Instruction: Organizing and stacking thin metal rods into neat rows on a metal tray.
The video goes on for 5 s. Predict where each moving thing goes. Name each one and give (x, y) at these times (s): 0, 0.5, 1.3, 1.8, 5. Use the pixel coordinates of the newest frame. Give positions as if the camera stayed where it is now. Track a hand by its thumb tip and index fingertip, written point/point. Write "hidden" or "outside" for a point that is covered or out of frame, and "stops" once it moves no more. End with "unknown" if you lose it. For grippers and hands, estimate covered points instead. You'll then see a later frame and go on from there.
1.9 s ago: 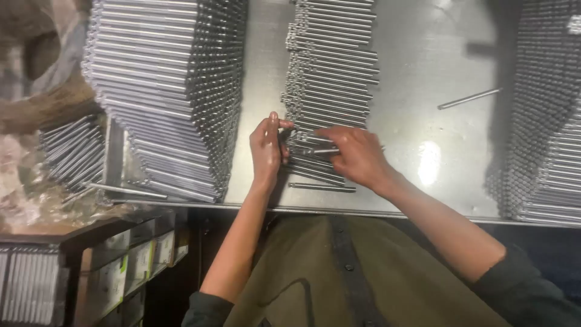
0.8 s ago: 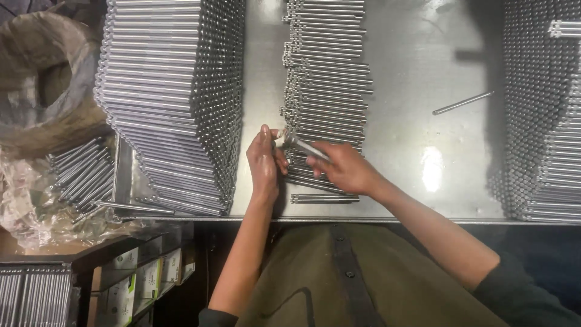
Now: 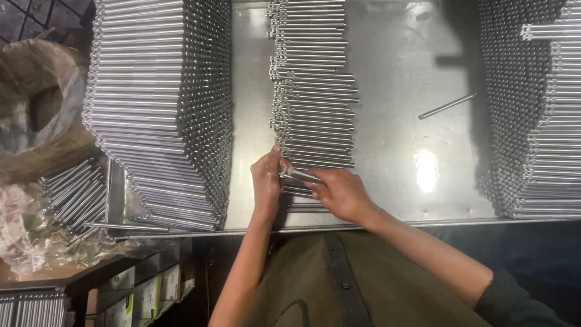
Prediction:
left hand: (277, 144)/(286, 168) (263, 154)/(280, 172) (268, 149)/(281, 169) (256, 145)/(278, 164) unknown
right hand: (315, 184)/(304, 180) (315, 185)/(305, 180) (304, 178)/(296, 177) (306, 180)/(299, 179) unknown

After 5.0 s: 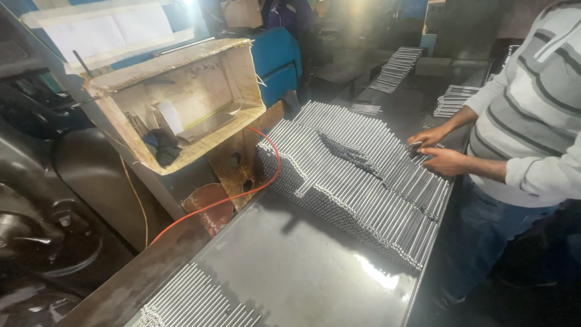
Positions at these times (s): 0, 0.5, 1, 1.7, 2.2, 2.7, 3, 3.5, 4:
bunch of thin metal rods: hidden hidden hidden hidden (347, 217) (356, 215) (343, 226) outside outside

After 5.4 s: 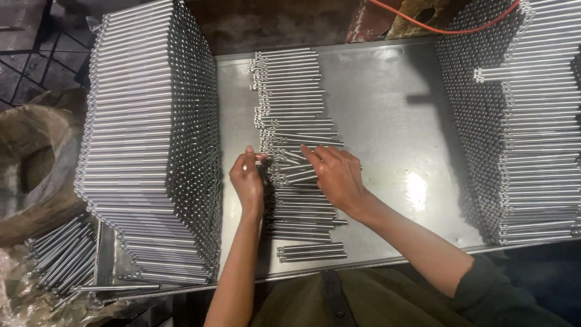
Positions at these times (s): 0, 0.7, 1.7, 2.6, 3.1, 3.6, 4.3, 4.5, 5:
bunch of thin metal rods: (304, 164) (300, 172) (299, 175) (292, 178) (296, 181) (295, 168) (297, 185) (299, 185) hidden
left hand: (249, 146)/(266, 161) (256, 150)/(271, 165) (262, 145)/(275, 169) (265, 149)/(278, 167) (261, 154)/(274, 177) (249, 154)/(269, 166) (271, 154)/(283, 174) (272, 161)/(289, 176) (261, 162)/(279, 175)
right hand: (328, 172)/(306, 154) (324, 175)/(301, 160) (305, 188)/(300, 181) (297, 187)/(296, 185) (288, 189)/(287, 192) (313, 177)/(299, 174) (296, 187)/(289, 182) (296, 191)/(286, 189) (309, 151)/(300, 133)

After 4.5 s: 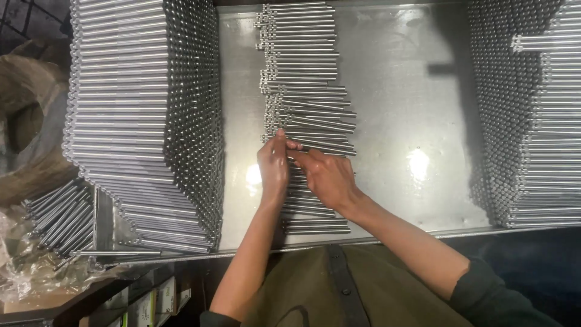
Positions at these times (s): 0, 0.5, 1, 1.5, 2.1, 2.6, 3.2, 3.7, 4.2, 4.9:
small metal ring gauge: hidden (280, 151) (287, 154) (293, 158) (278, 174) (270, 182) hidden hidden hidden (265, 136)
bunch of thin metal rods: hidden hidden hidden (557, 51) (536, 69) (421, 137) (324, 151) (313, 136) (304, 145) (336, 158)
left hand: (280, 130)/(297, 148) (267, 131)/(287, 146) (278, 134)/(291, 144) (282, 139)/(296, 148) (271, 155)/(282, 165) (260, 163)/(278, 173) (282, 125)/(290, 145) (274, 111)/(286, 133) (278, 114)/(285, 135) (260, 109)/(274, 130)
right hand: (304, 164)/(293, 162) (318, 122)/(309, 101) (574, 43)/outside (541, 58)/outside (530, 81)/(531, 55) (395, 137)/(405, 132) (321, 175)/(329, 174) (307, 160)/(316, 163) (311, 159)/(312, 159) (328, 182)/(329, 180)

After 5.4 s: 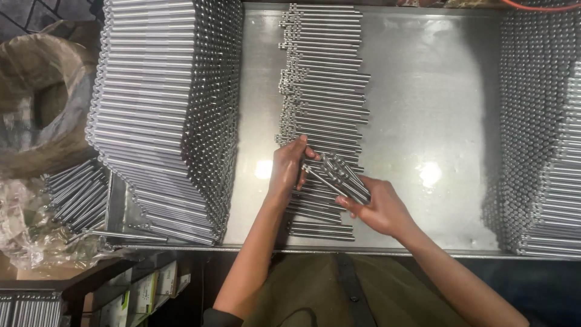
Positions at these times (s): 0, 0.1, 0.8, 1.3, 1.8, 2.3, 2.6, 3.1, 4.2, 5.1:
small metal ring gauge: hidden hidden hidden hidden hidden hidden hidden (290, 160) hidden (295, 128)
bunch of thin metal rods: (338, 178) (336, 168) (325, 150) (325, 140) (327, 156) (323, 149) (322, 158) (319, 165) (314, 173) (321, 131)
single thin metal rod: hidden hidden (355, 131) (364, 142) (372, 153) (381, 164) stops
left hand: (303, 134)/(312, 153) (304, 129)/(310, 153) (295, 106)/(304, 128) (268, 107)/(285, 123) (299, 112)/(306, 137) (267, 112)/(290, 134) (292, 114)/(306, 140) (281, 126)/(297, 146) (292, 139)/(305, 161) (287, 101)/(301, 119)
right hand: (336, 201)/(344, 200) (335, 189)/(344, 188) (321, 171)/(329, 148) (350, 153)/(334, 131) (329, 171)/(327, 160) (330, 167)/(333, 157) (317, 176)/(322, 181) (330, 174)/(321, 166) (313, 181)/(313, 187) (333, 138)/(320, 130)

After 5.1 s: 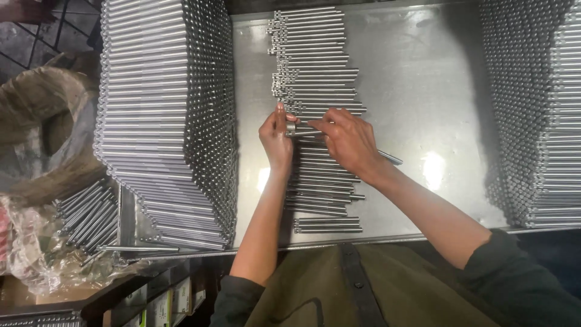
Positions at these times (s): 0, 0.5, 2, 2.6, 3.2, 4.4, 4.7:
small metal ring gauge: (290, 128) hidden hidden hidden hidden (283, 189) (303, 157)
bunch of thin metal rods: (316, 129) (312, 129) (319, 166) hidden hidden hidden hidden
single thin metal rod: (381, 153) hidden hidden (339, 117) (401, 70) (460, 60) (391, 48)
left hand: (280, 103)/(296, 119) (250, 95)/(273, 113) (291, 123)/(301, 146) (258, 131)/(273, 149) (265, 123)/(279, 142) (271, 167)/(289, 179) (294, 134)/(307, 150)
right hand: (328, 134)/(315, 128) (326, 134)/(320, 131) (334, 170)/(319, 162) (320, 175)/(319, 144) (317, 129)/(313, 106) (467, 78)/(476, 73) (406, 77)/(394, 50)

